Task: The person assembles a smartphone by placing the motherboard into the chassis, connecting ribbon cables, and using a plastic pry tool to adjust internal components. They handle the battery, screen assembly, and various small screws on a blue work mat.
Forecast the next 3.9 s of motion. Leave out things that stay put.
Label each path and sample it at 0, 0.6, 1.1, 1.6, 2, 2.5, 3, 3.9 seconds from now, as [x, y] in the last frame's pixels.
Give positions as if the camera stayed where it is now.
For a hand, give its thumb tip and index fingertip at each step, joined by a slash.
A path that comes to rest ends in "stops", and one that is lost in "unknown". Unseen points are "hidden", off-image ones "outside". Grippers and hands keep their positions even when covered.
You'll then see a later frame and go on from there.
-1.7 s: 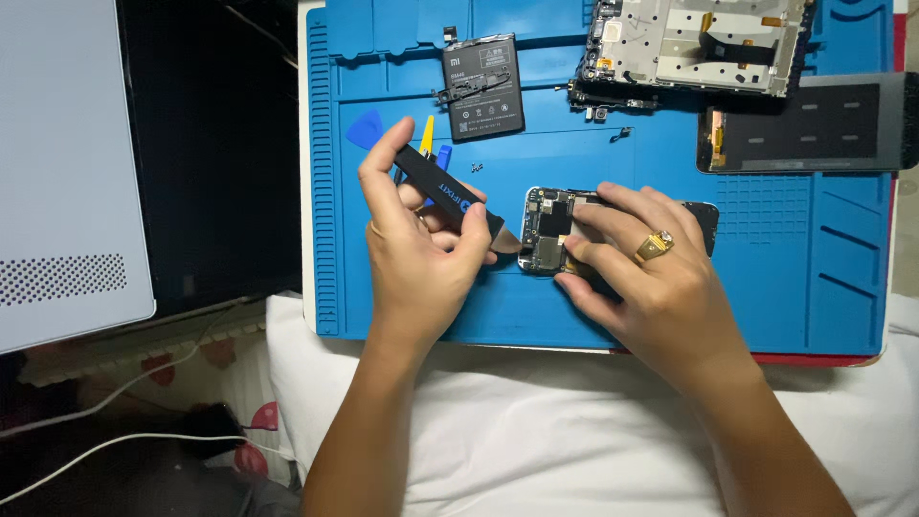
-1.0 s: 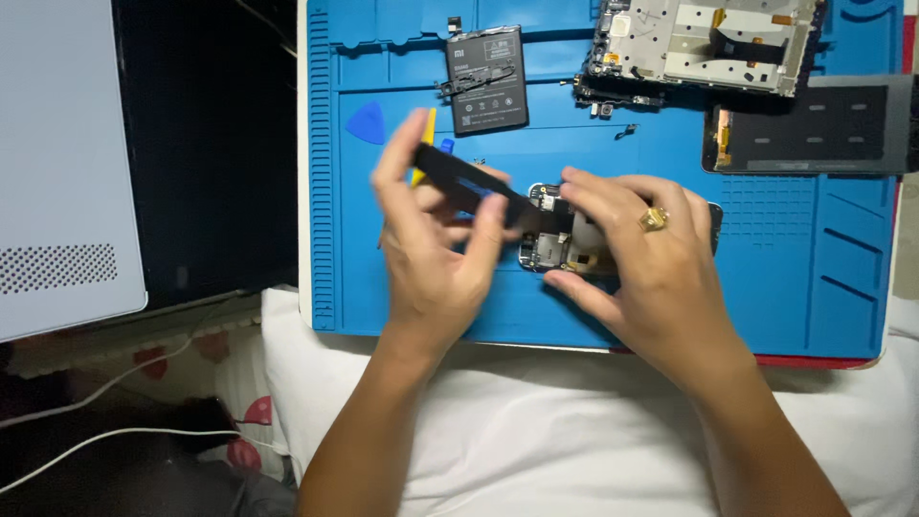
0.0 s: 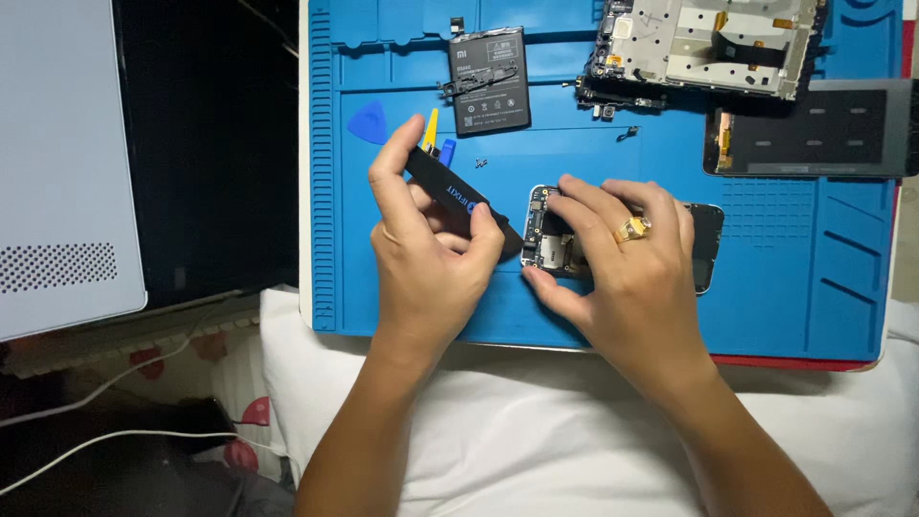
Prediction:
black iFixit pry knife: [461, 200] [462, 197] [432, 184] [426, 210] [477, 239] [410, 201] [408, 198] [381, 196]
phone motherboard: [554, 231] [561, 229] [594, 196] [622, 218] [565, 262] [474, 179] [473, 178] [451, 167]
left hand: [476, 211]/[417, 124] [481, 203]/[408, 122] [448, 192]/[342, 125] [461, 212]/[498, 196] [540, 255]/[538, 230] [447, 186]/[451, 135] [450, 185]/[442, 123] [430, 182]/[408, 119]
right hand: [531, 259]/[555, 201] [543, 256]/[560, 206] [632, 214]/[621, 198] [683, 221]/[653, 218] [548, 306]/[559, 288] [641, 211]/[632, 193] [571, 283]/[603, 183] [570, 290]/[613, 271]

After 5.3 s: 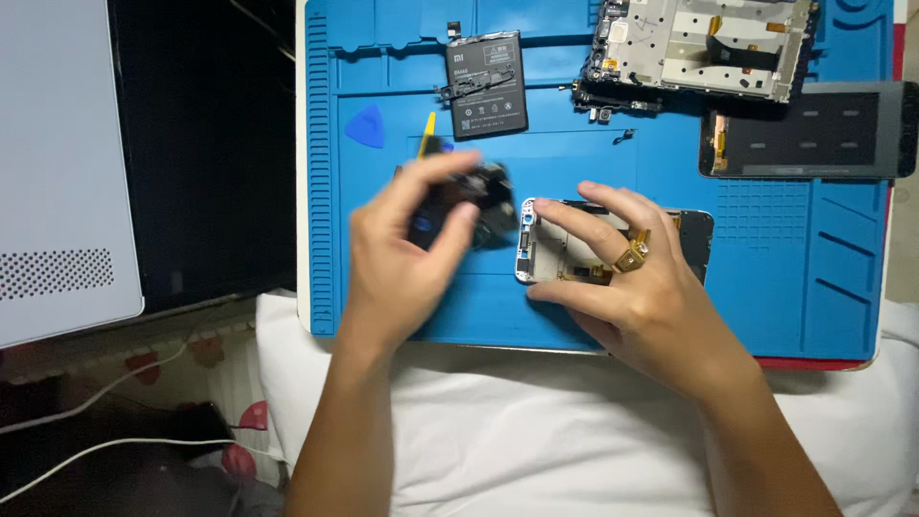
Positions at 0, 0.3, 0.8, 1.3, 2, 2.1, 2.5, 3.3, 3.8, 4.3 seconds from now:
black iFixit pry knife: [427, 211] [471, 233] [486, 234] [490, 236] [493, 236] [493, 235] [490, 229] [496, 228] stops
phone motherboard: [485, 198] [530, 239] [547, 242] stops
left hand: [466, 207]/[474, 160] [509, 234]/[528, 193] [527, 238]/[540, 202] [532, 239]/[541, 200] [529, 242]/[543, 202] [528, 239]/[542, 203] [532, 237]/[543, 194] [537, 241]/[551, 204] [538, 240]/[550, 218] [538, 239]/[548, 209]
right hand: [566, 279]/[533, 291] [581, 296]/[543, 297] [586, 298]/[547, 296] [592, 287]/[552, 291] [590, 290]/[581, 253] [593, 291]/[586, 255] [585, 293]/[553, 280] [576, 305]/[553, 300] [592, 295]/[560, 296] [589, 295]/[563, 300]

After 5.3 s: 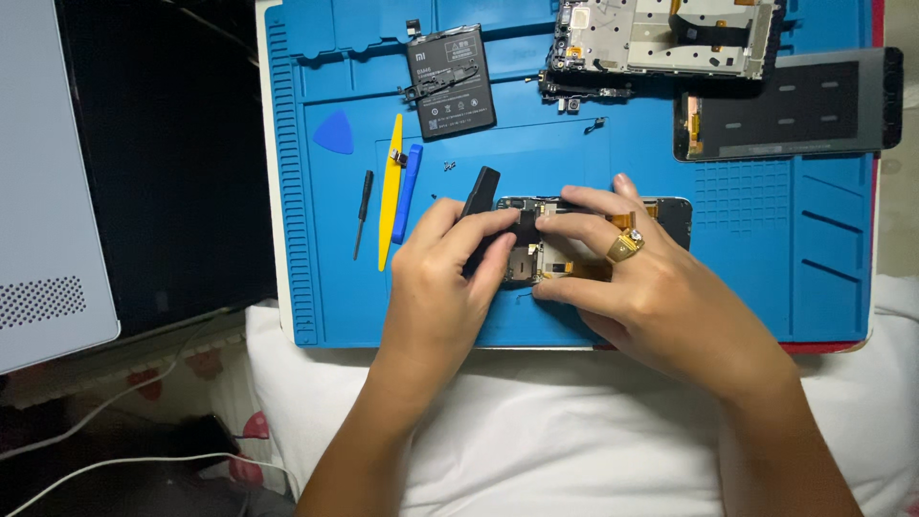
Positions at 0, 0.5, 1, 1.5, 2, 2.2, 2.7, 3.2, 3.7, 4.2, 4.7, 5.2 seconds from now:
black iFixit pry knife: [470, 227] [469, 225] [470, 225] [467, 228] [472, 227] [472, 228] [473, 225] [477, 226] [485, 230] [478, 227] [454, 229] [317, 182]
left hand: [504, 235]/[511, 208] [507, 233]/[513, 208] [505, 230]/[514, 204] [504, 229]/[510, 198] [506, 231]/[513, 203] [507, 231]/[514, 204] [508, 232]/[515, 204] [506, 231]/[522, 213] [512, 234]/[531, 217] [519, 239]/[524, 216] [507, 247]/[506, 240] [326, 192]/[306, 130]
right hand: [568, 294]/[542, 296] [576, 282]/[544, 295] [571, 286]/[543, 293] [575, 286]/[552, 293] [573, 284]/[558, 281] [572, 280]/[539, 284] [559, 294]/[524, 284] [563, 307]/[528, 293] [562, 311]/[526, 303] [573, 304]/[530, 297] [577, 308]/[533, 292] [570, 280]/[546, 202]

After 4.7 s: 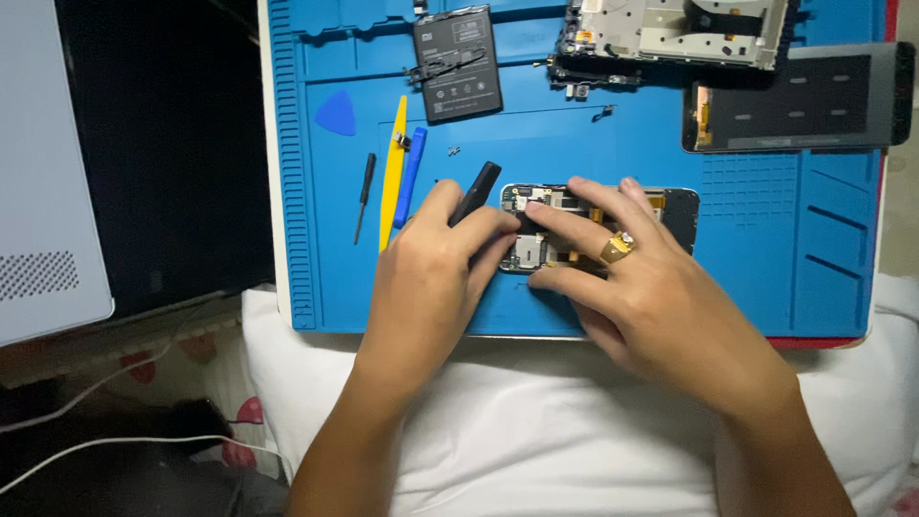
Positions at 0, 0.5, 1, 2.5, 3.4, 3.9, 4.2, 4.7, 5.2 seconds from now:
black iFixit pry knife: [458, 215] [319, 163] [333, 175] stops
phone motherboard: [528, 228] [527, 226] [566, 175] [587, 267] [596, 255] [609, 249] [600, 255] stops
white-edged phone chassis: [600, 231] [595, 230] [593, 219] [581, 306] [588, 318] stops
left hand: [510, 236]/[510, 228] [328, 174]/[309, 109] [548, 254]/[521, 160] [567, 277]/[562, 264] [547, 275]/[562, 222] [535, 275]/[567, 212] [534, 257]/[565, 223] [536, 250]/[538, 256] [532, 253]/[534, 250]
right hand: [579, 299]/[536, 281] [572, 271]/[552, 190] [563, 237]/[609, 162] [595, 258]/[600, 277] [582, 246]/[613, 263] [596, 236]/[624, 254] [586, 244]/[614, 262] stops

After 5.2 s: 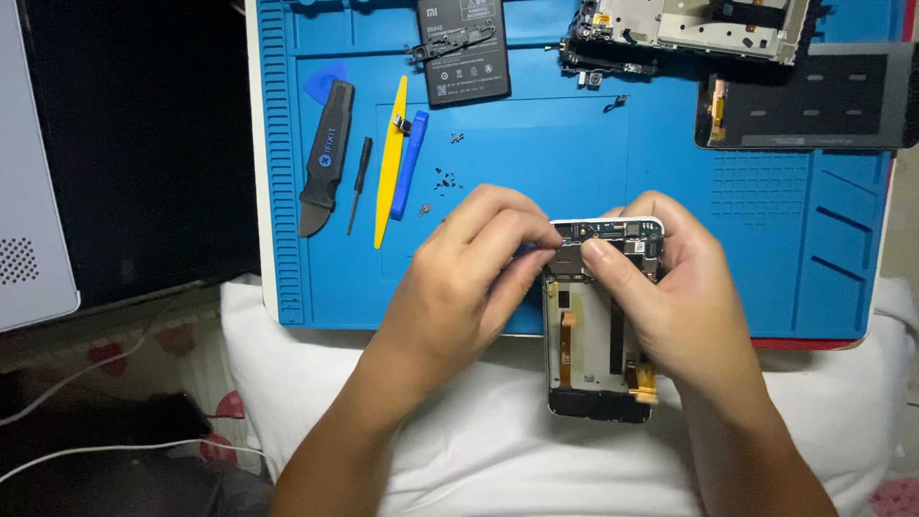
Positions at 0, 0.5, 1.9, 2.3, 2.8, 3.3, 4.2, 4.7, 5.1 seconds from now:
phone motherboard: [605, 250] [608, 245] [598, 272] [597, 271] [604, 272] [606, 274] [622, 281] [628, 288] [620, 290]
left hand: [546, 248]/[547, 244] [552, 242]/[543, 216] [554, 266]/[554, 246] [549, 262]/[554, 246] [556, 260]/[560, 240] [558, 264]/[558, 240] [569, 273]/[571, 250] [571, 283]/[580, 250] [569, 280]/[571, 252]
right hand: [590, 241]/[620, 258] [593, 235]/[620, 253] [569, 267]/[615, 276] [569, 268]/[615, 278] [574, 268]/[615, 278] [577, 273]/[620, 284] [574, 275]/[636, 288] [580, 280]/[641, 295] [574, 283]/[634, 294]

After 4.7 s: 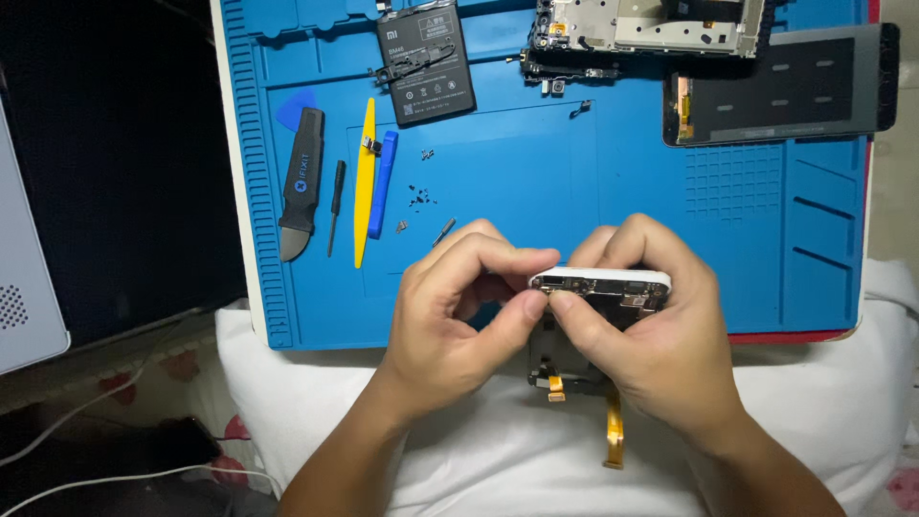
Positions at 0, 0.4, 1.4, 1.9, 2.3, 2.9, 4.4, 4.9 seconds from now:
phone motherboard: [597, 296] [590, 298] [583, 295] [582, 298] [581, 306] [578, 313] [612, 311] [594, 290]
white-edged phone chassis: [590, 329] [583, 327] [576, 332] [577, 330] [576, 330] [572, 334] [599, 333] [582, 354]
left hand: [540, 294]/[548, 261] [539, 291]/[541, 263] [535, 286]/[537, 261] [532, 288]/[534, 263] [532, 291]/[533, 270] [529, 292]/[530, 274] [535, 316]/[552, 276] [527, 296]/[555, 254]
right hand: [552, 290]/[611, 302] [547, 293]/[604, 301] [543, 292]/[598, 298] [544, 294]/[599, 301] [541, 299]/[597, 311] [534, 302]/[596, 318] [563, 306]/[612, 317] [558, 286]/[602, 297]

